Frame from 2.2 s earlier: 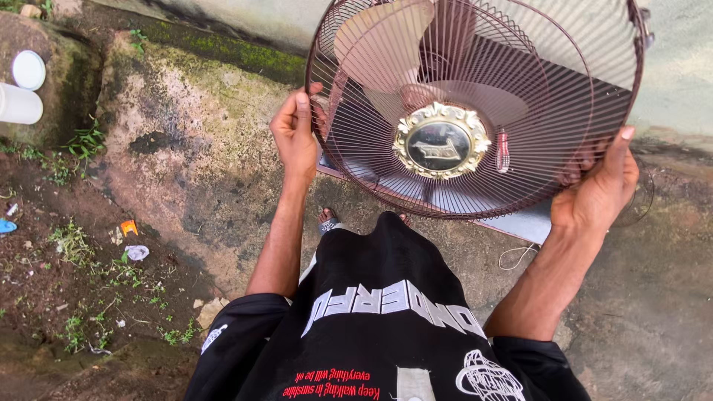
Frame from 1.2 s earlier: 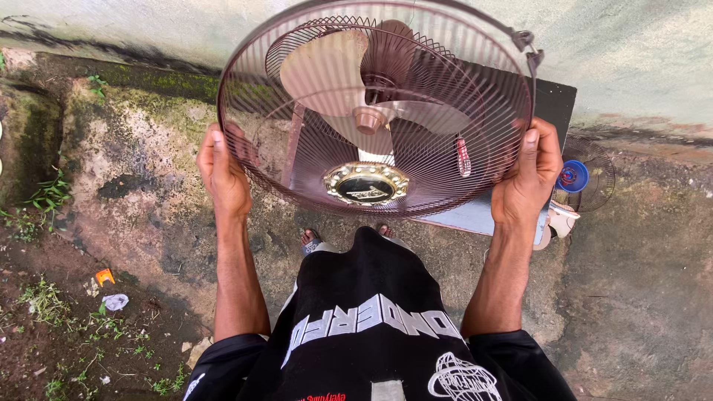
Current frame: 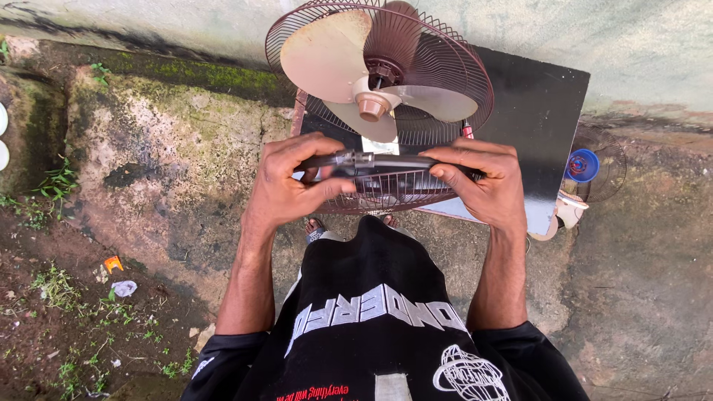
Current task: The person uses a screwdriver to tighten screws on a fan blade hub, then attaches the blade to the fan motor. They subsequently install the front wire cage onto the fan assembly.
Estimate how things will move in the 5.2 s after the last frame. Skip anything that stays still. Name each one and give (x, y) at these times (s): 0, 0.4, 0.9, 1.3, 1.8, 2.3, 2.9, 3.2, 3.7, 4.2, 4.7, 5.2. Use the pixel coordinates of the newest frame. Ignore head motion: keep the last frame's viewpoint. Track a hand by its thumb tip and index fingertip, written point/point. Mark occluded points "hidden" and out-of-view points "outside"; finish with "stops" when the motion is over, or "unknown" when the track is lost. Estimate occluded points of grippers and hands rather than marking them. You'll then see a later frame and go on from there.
left hand: (355, 185)/(344, 155) (353, 162)/(346, 153) (373, 165)/(370, 141) (378, 171)/(370, 148) (374, 175)/(362, 156) (373, 181)/(358, 160) (372, 178)/(358, 160) (373, 178)/(358, 158) (374, 181)/(369, 163) (377, 185)/(360, 167) (374, 183)/(360, 166) (367, 173)/(367, 150)
right hand: (431, 170)/(431, 149) (429, 164)/(429, 146) (385, 161)/(391, 142) (383, 164)/(384, 152) (377, 170)/(380, 161) (377, 176)/(379, 152) (373, 188)/(379, 157) (376, 186)/(383, 151) (382, 170)/(384, 161) (385, 176)/(380, 167) (389, 188)/(379, 169) (389, 166)/(393, 154)

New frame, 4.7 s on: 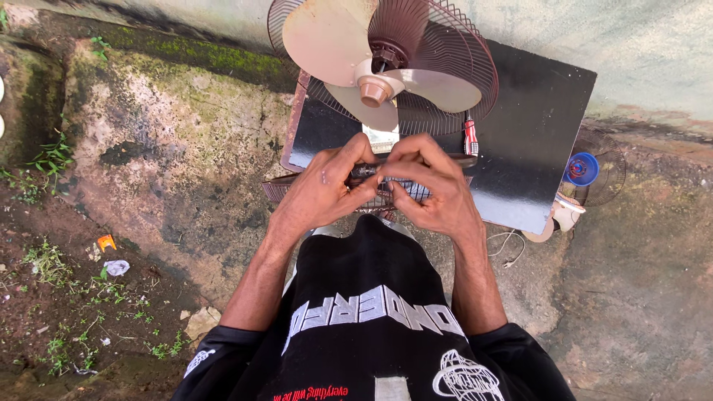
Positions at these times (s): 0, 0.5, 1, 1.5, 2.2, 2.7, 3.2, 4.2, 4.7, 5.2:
maroon wire fan cage with gold emblem: (377, 189) (381, 186) (385, 189) (382, 195) (384, 195) (385, 197) (389, 195) (392, 199) (390, 199) (386, 182)
left hand: (377, 181)/(365, 163) (371, 170)/(372, 147) (386, 166)/(380, 153) (401, 169)/(396, 147) (386, 164)/(381, 135) (389, 164)/(383, 153) (387, 176)/(384, 165) (391, 174)/(389, 165) (387, 174)/(383, 161) (390, 135)/(381, 127)
right hand: (392, 186)/(384, 166) (394, 164)/(398, 152) (406, 159)/(411, 148) (401, 161)/(410, 150) (402, 168)/(409, 150) (405, 164)/(412, 145) (405, 167)/(407, 155) (418, 151)/(419, 135) (396, 173)/(406, 146) (389, 187)/(404, 160)

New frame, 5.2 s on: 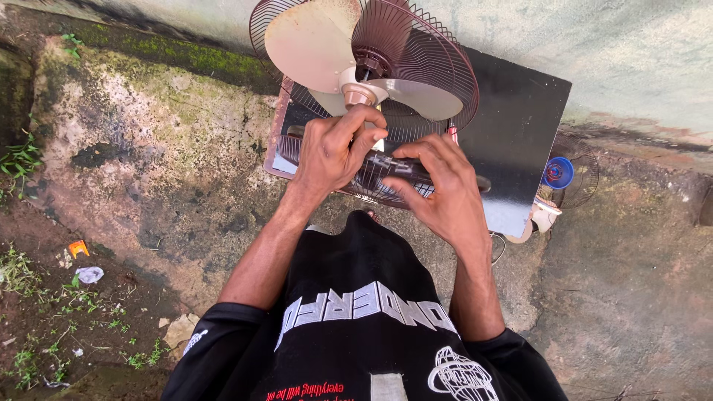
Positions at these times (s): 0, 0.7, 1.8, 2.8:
maroon wire fan cage with gold emblem: (382, 175) (380, 170) (317, 198) (296, 201)
stars-and-stripes handled screwdriver: (452, 134) (452, 134) (452, 134) (502, 109)
left hand: (386, 128)/(376, 120) (340, 154)/(331, 131) (297, 202)/(296, 217) (271, 179)/(274, 186)
right hand: (385, 180)/(400, 152) (425, 169)/(441, 152) (464, 153)/(473, 153) (488, 147)/(501, 137)

